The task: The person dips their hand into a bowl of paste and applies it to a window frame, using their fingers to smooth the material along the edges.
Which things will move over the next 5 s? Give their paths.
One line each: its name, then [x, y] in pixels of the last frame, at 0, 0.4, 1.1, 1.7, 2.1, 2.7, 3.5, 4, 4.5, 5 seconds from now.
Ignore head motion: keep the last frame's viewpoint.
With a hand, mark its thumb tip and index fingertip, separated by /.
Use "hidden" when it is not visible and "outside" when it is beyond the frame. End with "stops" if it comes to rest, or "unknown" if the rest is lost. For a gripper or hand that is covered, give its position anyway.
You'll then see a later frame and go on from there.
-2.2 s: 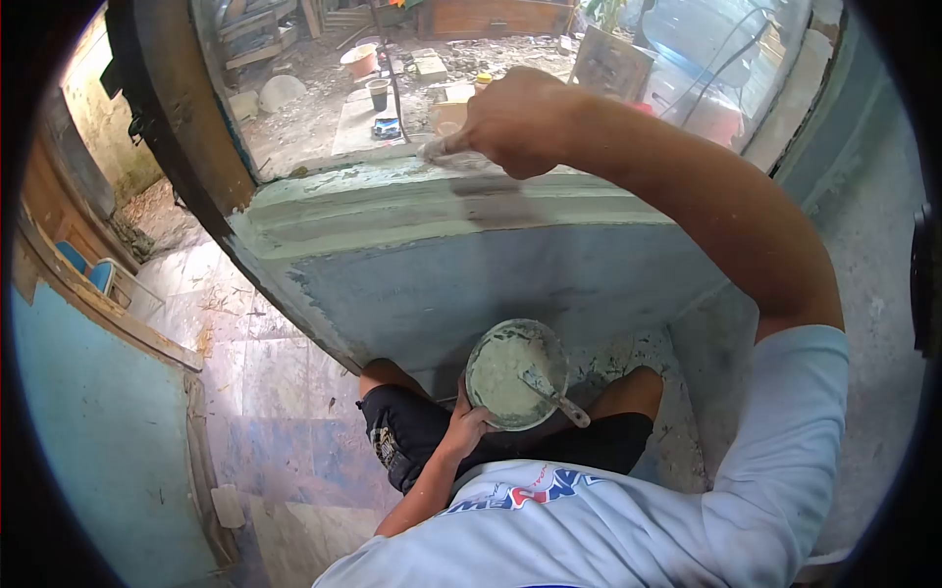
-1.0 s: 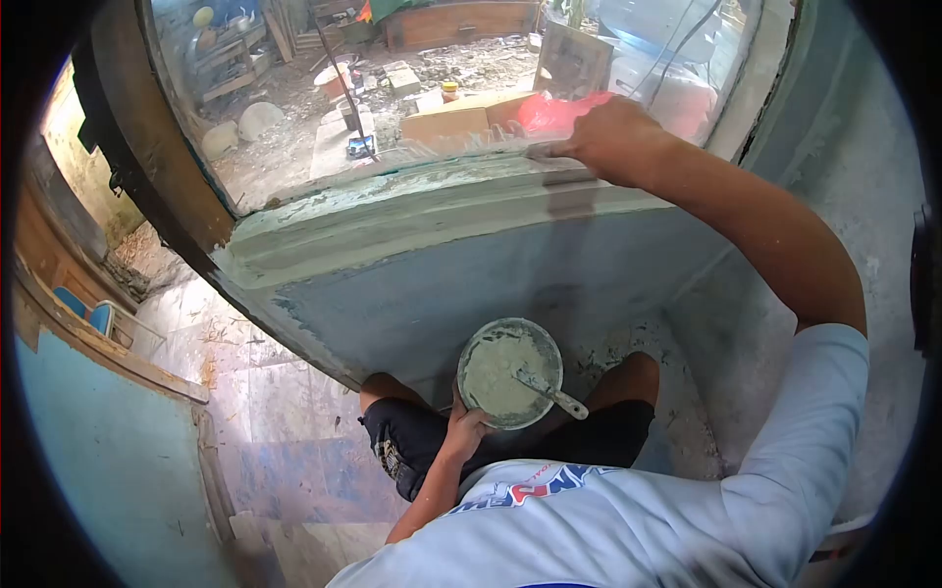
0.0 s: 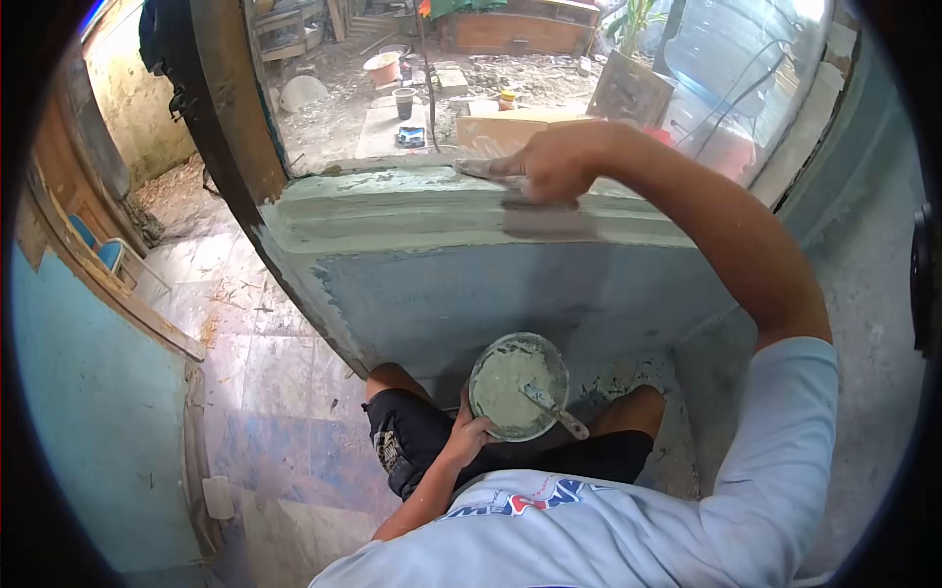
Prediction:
round bowl of paste with a putty knife: [518, 387] [522, 385] [520, 383] [519, 385] [517, 383] [522, 383] [525, 369] [530, 369] [517, 367] [513, 373]
left hand: [492, 423]/[477, 379] [493, 419]/[477, 377] [493, 419]/[476, 375] [492, 422]/[476, 377] [490, 420]/[473, 377] [494, 420]/[475, 375] [508, 415]/[485, 371] [515, 417]/[487, 373] [502, 415]/[478, 374] [493, 420]/[472, 375]
right hand: [539, 187]/[483, 171] [543, 162]/[495, 172] [548, 155]/[493, 166] [571, 168]/[492, 170] [566, 156]/[501, 163] [547, 185]/[505, 178] [540, 377]/[536, 345] [534, 360]/[534, 348] [549, 361]/[533, 324] [489, 215]/[467, 166]

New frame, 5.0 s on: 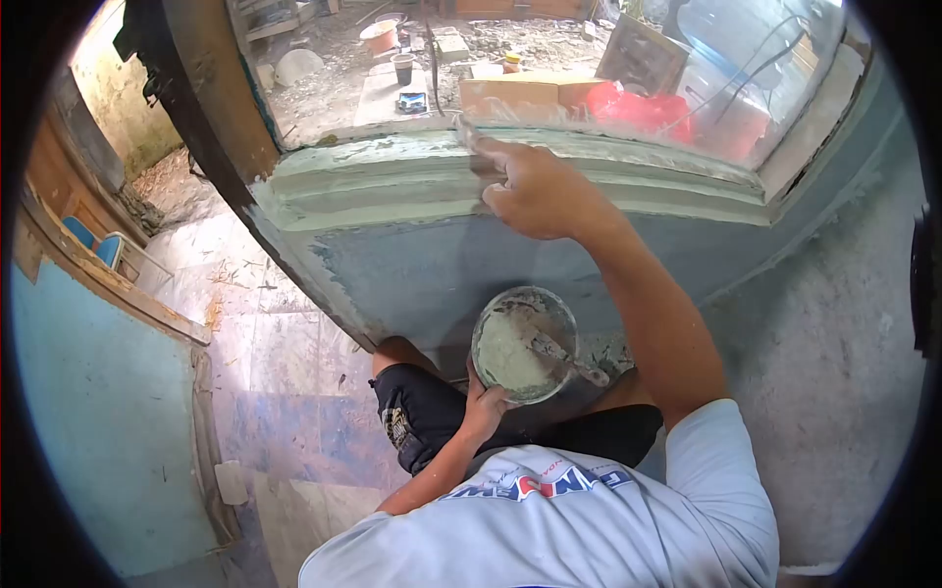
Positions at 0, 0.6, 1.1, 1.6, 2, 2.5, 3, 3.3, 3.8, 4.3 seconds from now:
right hand: [499, 183]/[473, 130] [533, 133]/[474, 137] [546, 114]/[481, 120] [540, 117]/[480, 130] [524, 111]/[457, 127] [610, 134]/[545, 134] [527, 118]/[453, 129] [598, 124]/[529, 133] [705, 139]/[647, 136] [562, 319]/[530, 267]

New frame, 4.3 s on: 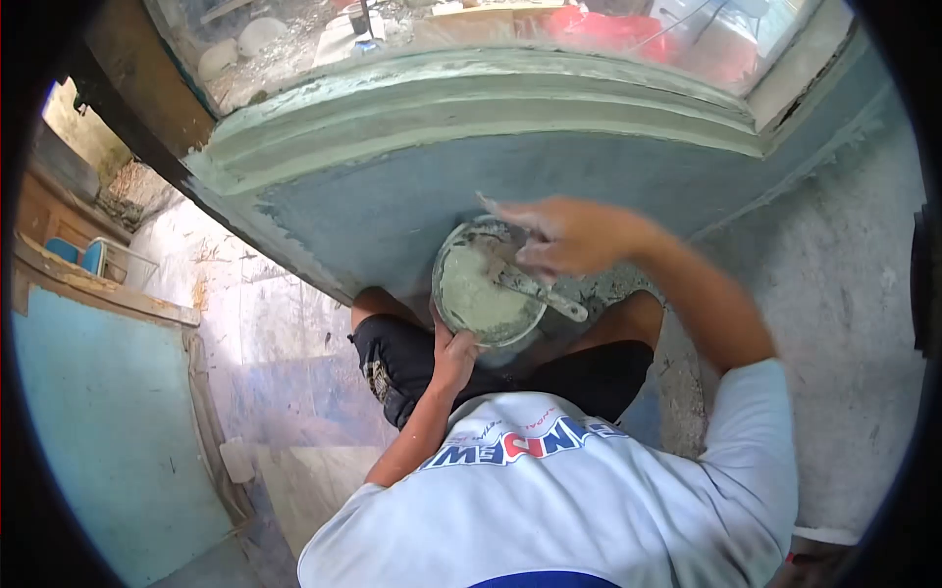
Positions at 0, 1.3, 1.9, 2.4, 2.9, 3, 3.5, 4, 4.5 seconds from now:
right hand: [525, 253]/[486, 198] [507, 262]/[487, 229] [502, 73]/[435, 57] [507, 35]/[437, 57] [519, 33]/[444, 51] [507, 30]/[431, 47] [462, 24]/[391, 59] [561, 52]/[480, 55] [606, 49]/[520, 42]

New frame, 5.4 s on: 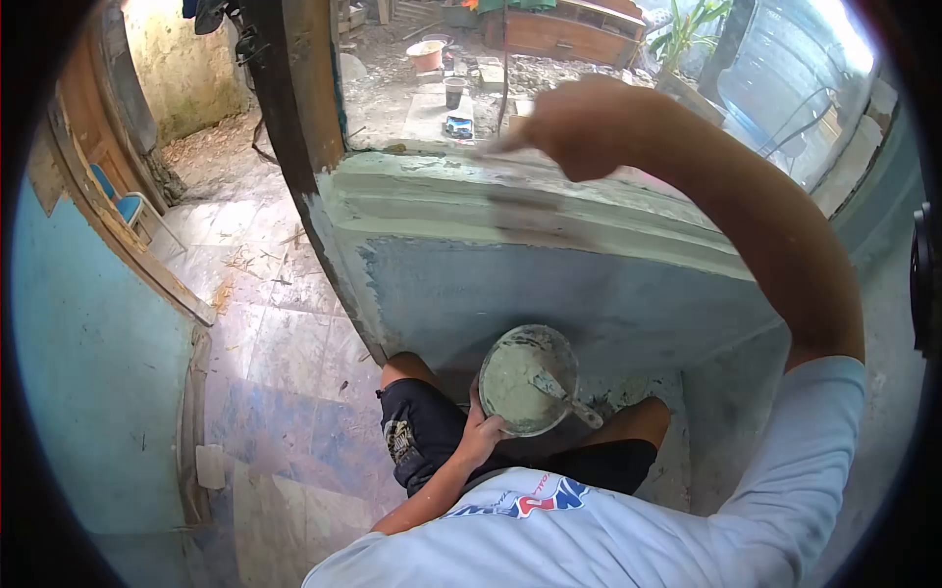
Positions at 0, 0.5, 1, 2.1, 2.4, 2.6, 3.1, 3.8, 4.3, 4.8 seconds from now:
round bowl of paste with a putty knife: [528, 381] [533, 381] [545, 384] [544, 388] [544, 389] [541, 388] [539, 387] [543, 389] [547, 390] [536, 388]
left hand: [504, 422]/[485, 372] [509, 422]/[491, 373] [518, 425]/[502, 374] [517, 426]/[501, 376] [516, 427]/[501, 378] [513, 427]/[498, 378] [513, 426]/[497, 376] [515, 428]/[500, 379] [520, 427]/[506, 380] [508, 427]/[491, 379]
right hand: [574, 144]/[493, 155] [572, 162]/[505, 159] [650, 186]/[590, 178] [650, 166]/[575, 148] [627, 181]/[555, 172] [623, 175]/[552, 169] [641, 175]/[567, 163] [607, 167]/[549, 172] [677, 192]/[627, 189] [534, 167]/[450, 152]

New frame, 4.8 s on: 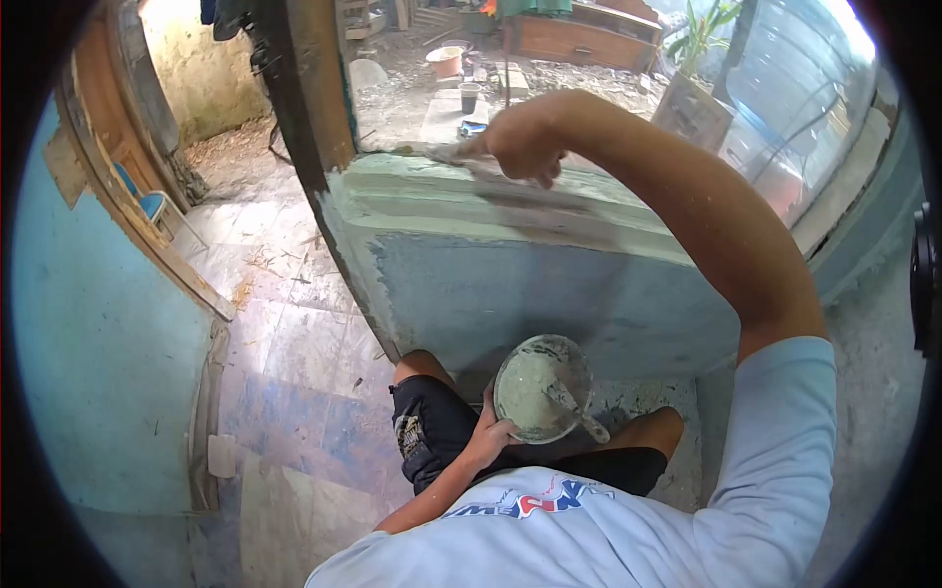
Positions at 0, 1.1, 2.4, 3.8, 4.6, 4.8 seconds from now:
round bowl of paste with a putty knife: [543, 388] [540, 391] [534, 387] [457, 391] [429, 384] [422, 386]
left hand: [513, 426]/[500, 378] [510, 427]/[497, 379] [509, 425]/[492, 382] [479, 440]/[422, 423] [425, 437]/[396, 402] [414, 438]/[388, 399]
right hand: [534, 166]/[455, 153] [544, 169]/[468, 165] [700, 241]/[669, 198] [441, 387]/[429, 391] [460, 170]/[409, 141] [437, 159]/[381, 152]

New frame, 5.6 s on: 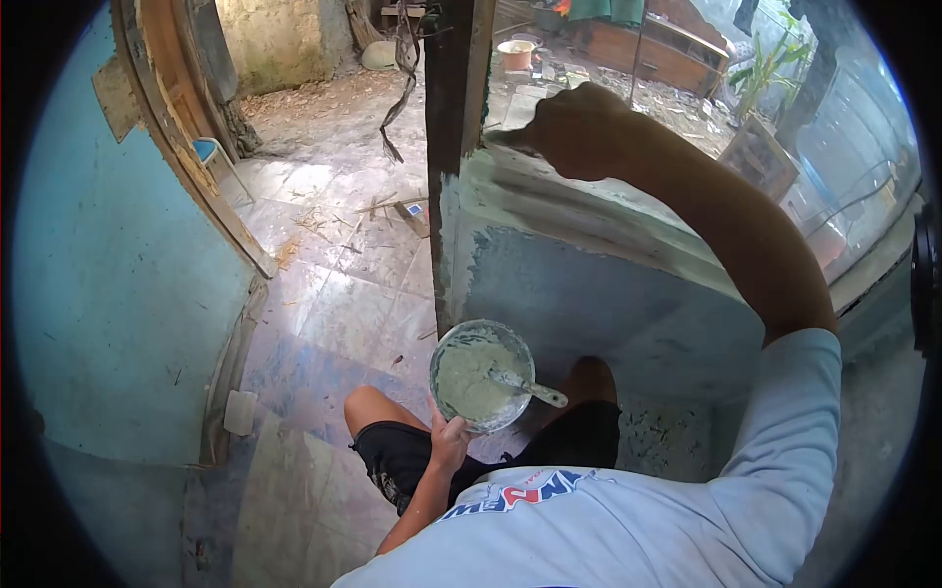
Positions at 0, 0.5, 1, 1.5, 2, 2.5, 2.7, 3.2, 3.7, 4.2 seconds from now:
round bowl of paste with a putty knife: [481, 375] [491, 380] [496, 379] [496, 383] [498, 383] [495, 384] [495, 385] [501, 385] [504, 384] [513, 387]
left hand: [466, 423]/[446, 381] [474, 427]/[453, 385] [478, 425]/[457, 382] [477, 428]/[457, 386] [479, 427]/[460, 384] [476, 430]/[455, 387] [476, 431]/[455, 388] [479, 428]/[463, 387] [484, 427]/[464, 382] [490, 427]/[476, 383]
right hand: [553, 148]/[526, 147] [571, 146]/[502, 133] [564, 165]/[504, 156] [592, 162]/[516, 149] [581, 160]/[515, 151] [564, 156]/[500, 142] [547, 164]/[492, 152] [543, 158]/[492, 150] [611, 176]/[575, 169] [678, 171]/[622, 164]

